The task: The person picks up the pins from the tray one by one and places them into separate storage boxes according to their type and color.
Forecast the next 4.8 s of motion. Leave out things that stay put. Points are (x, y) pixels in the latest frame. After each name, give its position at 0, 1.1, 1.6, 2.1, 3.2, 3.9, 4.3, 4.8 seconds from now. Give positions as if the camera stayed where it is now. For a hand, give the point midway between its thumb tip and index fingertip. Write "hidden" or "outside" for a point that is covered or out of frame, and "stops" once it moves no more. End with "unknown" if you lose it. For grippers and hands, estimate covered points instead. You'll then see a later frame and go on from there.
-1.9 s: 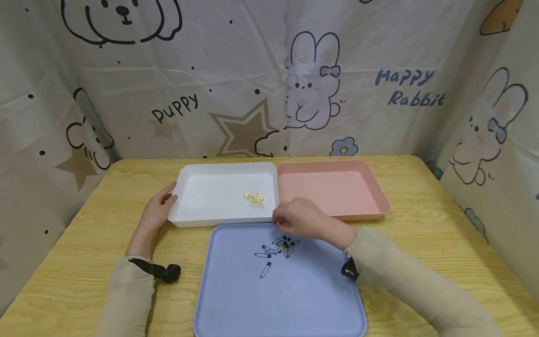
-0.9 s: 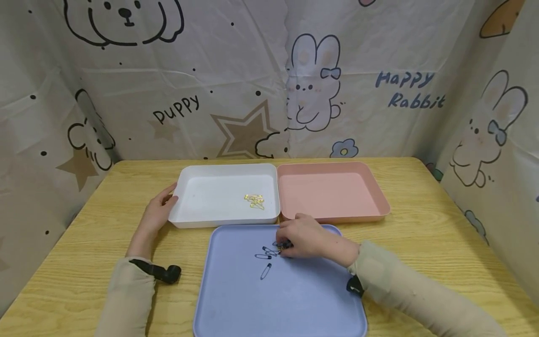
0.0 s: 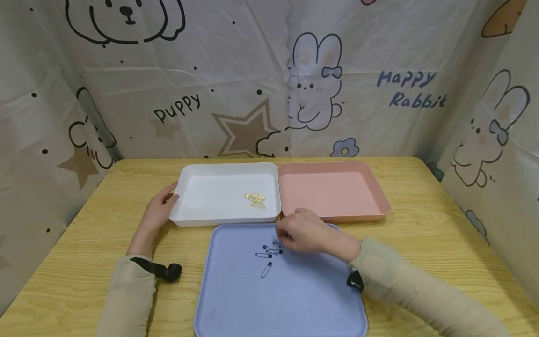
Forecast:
gold safety pin: (279, 242) (267, 215) (263, 204) (260, 200) (257, 198) hidden hidden hidden
right hand: (281, 236) (269, 218) (267, 208) (265, 198) (260, 193) (268, 199) (279, 213) (288, 232)

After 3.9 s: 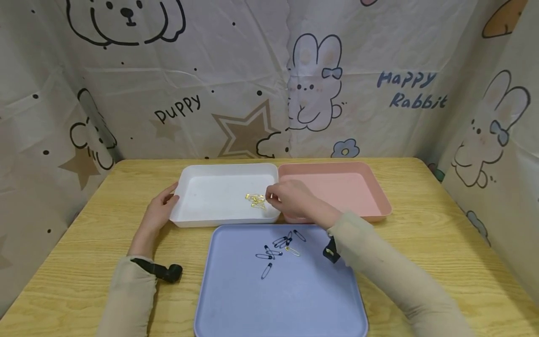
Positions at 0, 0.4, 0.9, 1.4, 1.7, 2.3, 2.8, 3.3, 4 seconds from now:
gold safety pin: (292, 251) (292, 251) (292, 251) (292, 251) (291, 249) (289, 250) (286, 242) (286, 234) (263, 208)
right hand: (268, 200) (279, 213) (288, 232) (294, 248) (293, 249) (294, 246) (292, 237) (289, 228) (269, 206)

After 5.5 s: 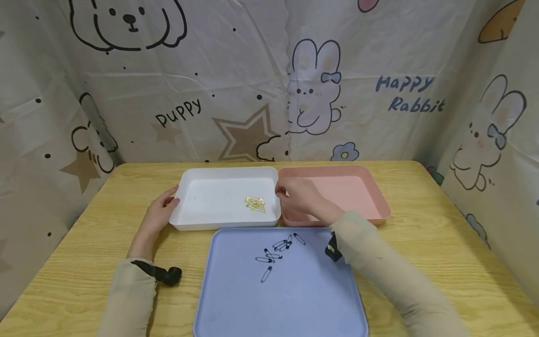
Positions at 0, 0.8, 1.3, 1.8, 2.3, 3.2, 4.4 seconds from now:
left hand: (180, 190) (178, 189) (188, 187) (211, 193) (233, 207) (258, 251) (264, 255)
right hand: (276, 193) (318, 196) (344, 192) (364, 190) (374, 191) stops

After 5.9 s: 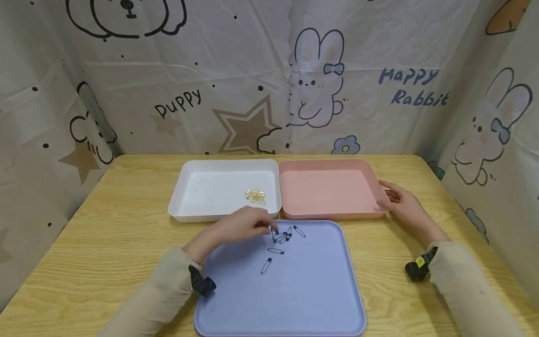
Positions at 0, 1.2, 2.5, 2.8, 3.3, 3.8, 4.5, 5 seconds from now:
black safety pin: (274, 231) hidden (305, 190) (309, 191) (302, 196) stops
left hand: (274, 229) (277, 206) (304, 185) (307, 185) (306, 186) (305, 190) (289, 211) (282, 232)

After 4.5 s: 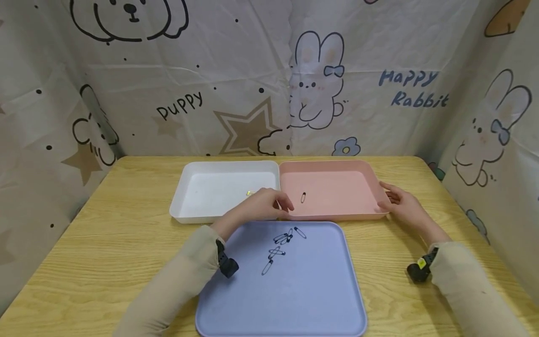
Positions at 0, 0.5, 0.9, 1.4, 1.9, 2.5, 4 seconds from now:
black safety pin: (274, 253) (274, 253) (274, 253) (274, 249) (279, 245) (283, 242) (288, 215)
left hand: (290, 212) (283, 233) (283, 239) (281, 243) (280, 241) (283, 236) (287, 209)

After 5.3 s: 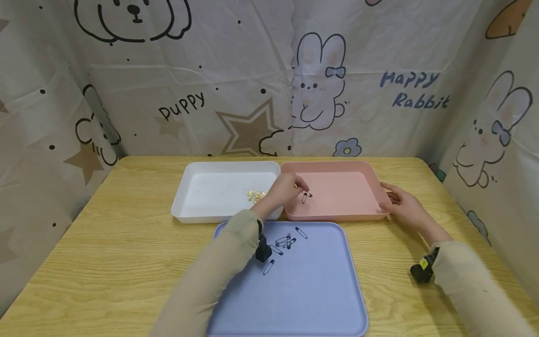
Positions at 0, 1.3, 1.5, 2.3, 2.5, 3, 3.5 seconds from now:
left hand: (303, 189) (307, 190) (303, 193) (292, 219) (293, 224) (299, 230) (298, 234)

